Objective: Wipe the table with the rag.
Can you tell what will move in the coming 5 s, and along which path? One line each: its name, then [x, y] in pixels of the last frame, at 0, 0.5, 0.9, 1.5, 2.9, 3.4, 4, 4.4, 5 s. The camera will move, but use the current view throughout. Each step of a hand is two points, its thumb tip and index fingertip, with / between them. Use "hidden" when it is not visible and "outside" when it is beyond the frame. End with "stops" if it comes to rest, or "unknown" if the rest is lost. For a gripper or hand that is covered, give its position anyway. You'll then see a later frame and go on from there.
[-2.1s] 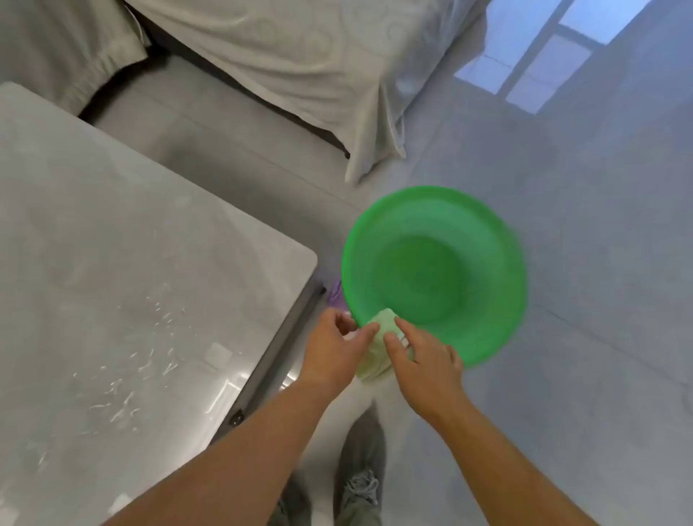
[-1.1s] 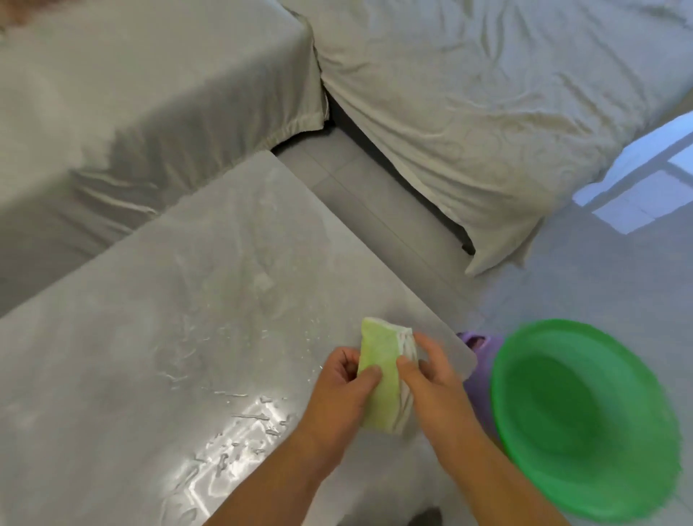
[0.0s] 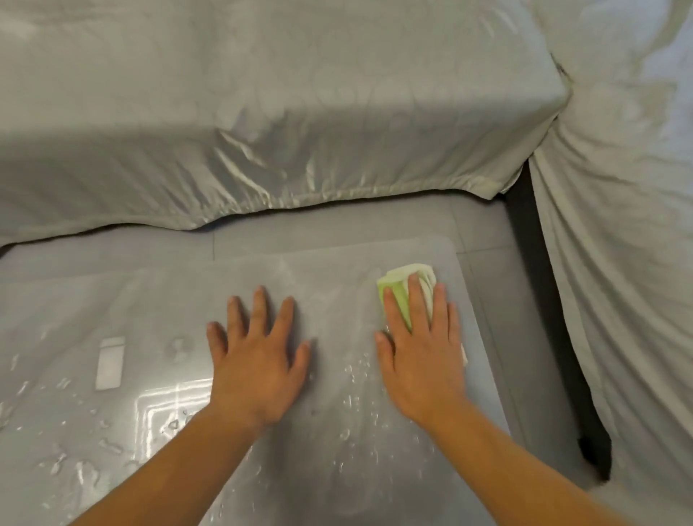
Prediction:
green and white rag: [409, 298] [381, 290] [347, 306] [314, 293] [338, 447] [407, 461] [444, 496] [432, 431] outside
left hand: [307, 335]/[289, 295] [304, 340]/[282, 298] [286, 355]/[266, 309] [282, 370]/[263, 328] [279, 521]/[271, 451] outside/[302, 497] outside/[322, 503] outside/[323, 504] outside
right hand: [384, 333]/[395, 292] [388, 320]/[380, 280] [362, 339]/[345, 300] [315, 326]/[309, 284] [354, 490]/[334, 439] [412, 510]/[402, 451] outside/[440, 486] [420, 473]/[427, 418] outside

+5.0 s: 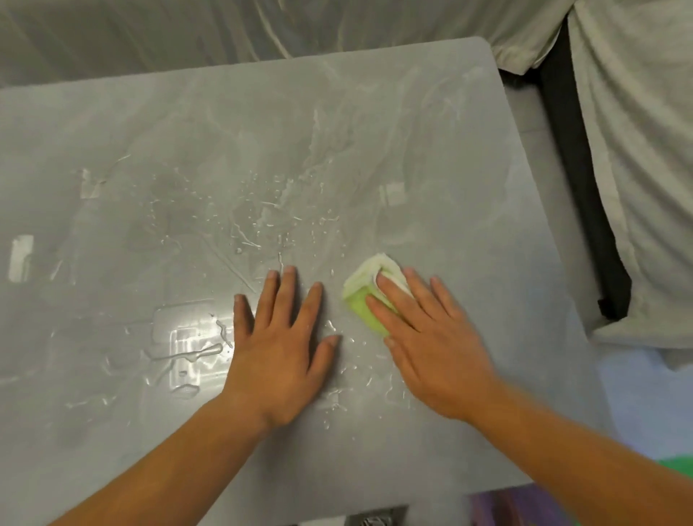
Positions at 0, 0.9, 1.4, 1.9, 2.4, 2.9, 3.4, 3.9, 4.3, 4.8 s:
green and white rag: [377, 293] [493, 303] [556, 347] [513, 399] [357, 394] [313, 364] [332, 275] [357, 189] [341, 160] [326, 98]
left hand: [333, 330]/[317, 279] [376, 385]/[358, 322] [408, 422]/[393, 363] [364, 417]/[350, 355] [273, 381]/[269, 331] [242, 375]/[253, 333] [232, 330]/[237, 283] [244, 277]/[242, 239] [246, 184]/[231, 147] [233, 170]/[219, 139]
right hand: [392, 338]/[374, 295] [498, 346]/[490, 299] [542, 386]/[552, 340] [491, 445]/[507, 394] [346, 448]/[357, 391] [310, 416]/[313, 363] [334, 317]/[333, 275] [349, 227]/[357, 192] [348, 196]/[340, 163] [331, 135]/[328, 104]

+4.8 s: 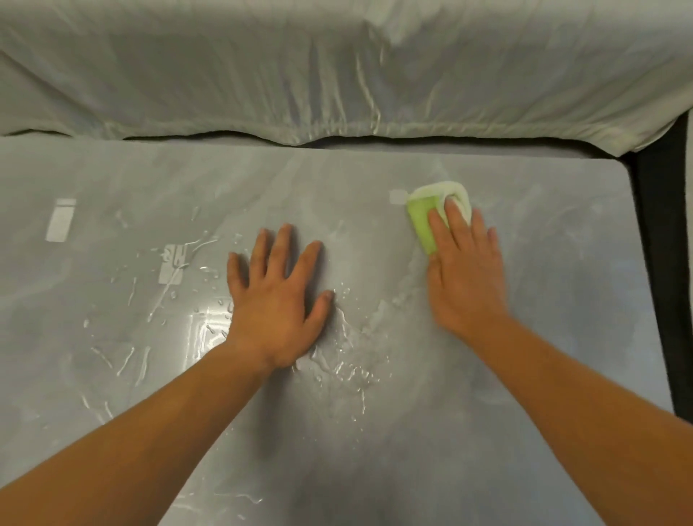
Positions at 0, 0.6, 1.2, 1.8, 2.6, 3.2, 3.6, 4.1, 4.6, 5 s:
green and white rag: [439, 215] [350, 213] [333, 165] [323, 286] [349, 379] [296, 411] [292, 481] outside outside outside
left hand: [328, 288]/[314, 242] [303, 260]/[290, 217] [297, 267]/[280, 229] [273, 365]/[268, 317] [242, 448]/[238, 381] [235, 453]/[239, 381] [209, 492]/[229, 425] outside/[193, 511] outside outside
right hand: [438, 261]/[436, 216] [365, 261]/[347, 220] [336, 202]/[333, 165] [347, 332]/[319, 291] [345, 436]/[347, 380] [320, 465]/[298, 416] outside/[289, 487] outside outside outside

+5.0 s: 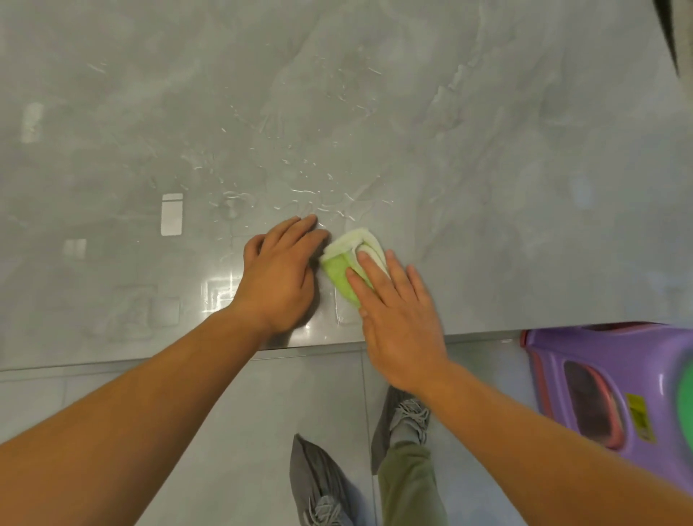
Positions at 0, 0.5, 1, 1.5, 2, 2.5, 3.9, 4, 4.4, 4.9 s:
green and white rag: [354, 266] [372, 219] [386, 129] [391, 54] [381, 4] outside [315, 37] [325, 13] [324, 44] [329, 68]
left hand: [306, 263]/[327, 233] [321, 215]/[315, 189] [328, 178]/[316, 158] [327, 112]/[313, 103] [312, 63]/[298, 36] [305, 57]/[297, 36] [288, 72]/[270, 44] [284, 76]/[269, 54] [273, 80]/[264, 55] [270, 159]/[258, 136]
right hand: [368, 313]/[355, 270] [393, 253]/[375, 219] [409, 161]/[387, 135] [401, 92]/[389, 63] [385, 44]/[381, 15] [377, 4]/outside [333, 71]/[315, 45] [340, 47]/[325, 20] [342, 77]/[326, 50] [340, 108]/[330, 78]

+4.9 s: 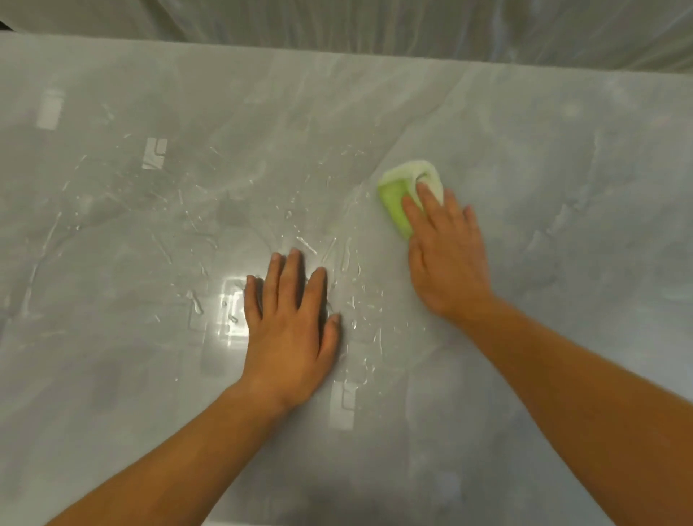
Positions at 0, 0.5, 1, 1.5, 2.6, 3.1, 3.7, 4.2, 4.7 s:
green and white rag: [410, 196] [408, 257] [398, 358] [349, 427] [365, 264] [385, 163] [357, 146] [335, 101] [329, 81]
left hand: [333, 311]/[321, 271] [322, 362]/[309, 310] [312, 368]/[305, 311] [264, 403]/[271, 356] [266, 350]/[265, 307] [287, 219]/[281, 183] [300, 160]/[293, 115] [298, 160]/[292, 113] [274, 161]/[271, 138]
right hand: [417, 245]/[409, 203] [413, 304]/[407, 258] [398, 417]/[395, 359] [344, 490]/[351, 425] [358, 312]/[364, 266] [381, 208]/[385, 166] [368, 193]/[357, 151] [348, 142]/[336, 110] [341, 122]/[331, 89]

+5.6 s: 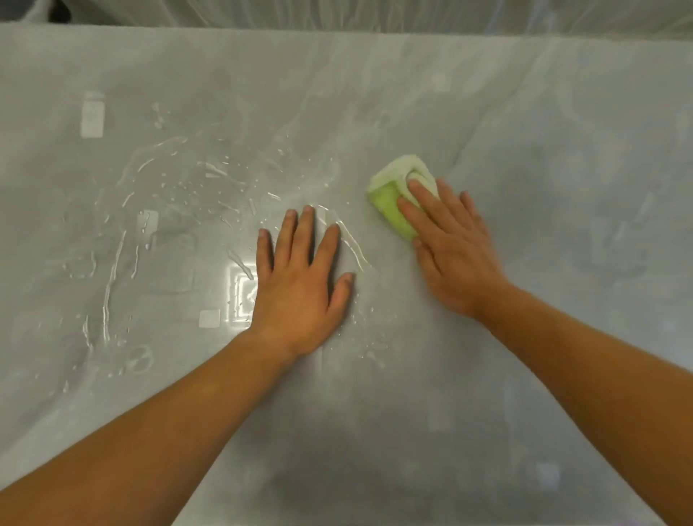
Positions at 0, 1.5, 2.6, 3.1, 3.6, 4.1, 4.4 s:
green and white rag: [402, 194] [387, 372] [355, 447] [311, 439] [294, 374] [350, 259] [333, 271]
left hand: [349, 270]/[332, 225] [333, 420]/[320, 358] [304, 467]/[294, 406] [255, 416]/[246, 359] [236, 351]/[233, 296] [256, 324]/[245, 281] [257, 263]/[246, 226]
right hand: [420, 241]/[402, 201] [398, 422]/[388, 376] [367, 501]/[357, 450] [337, 483]/[312, 444] [323, 419]/[297, 378] [356, 304]/[350, 259] [354, 320]/[333, 278]

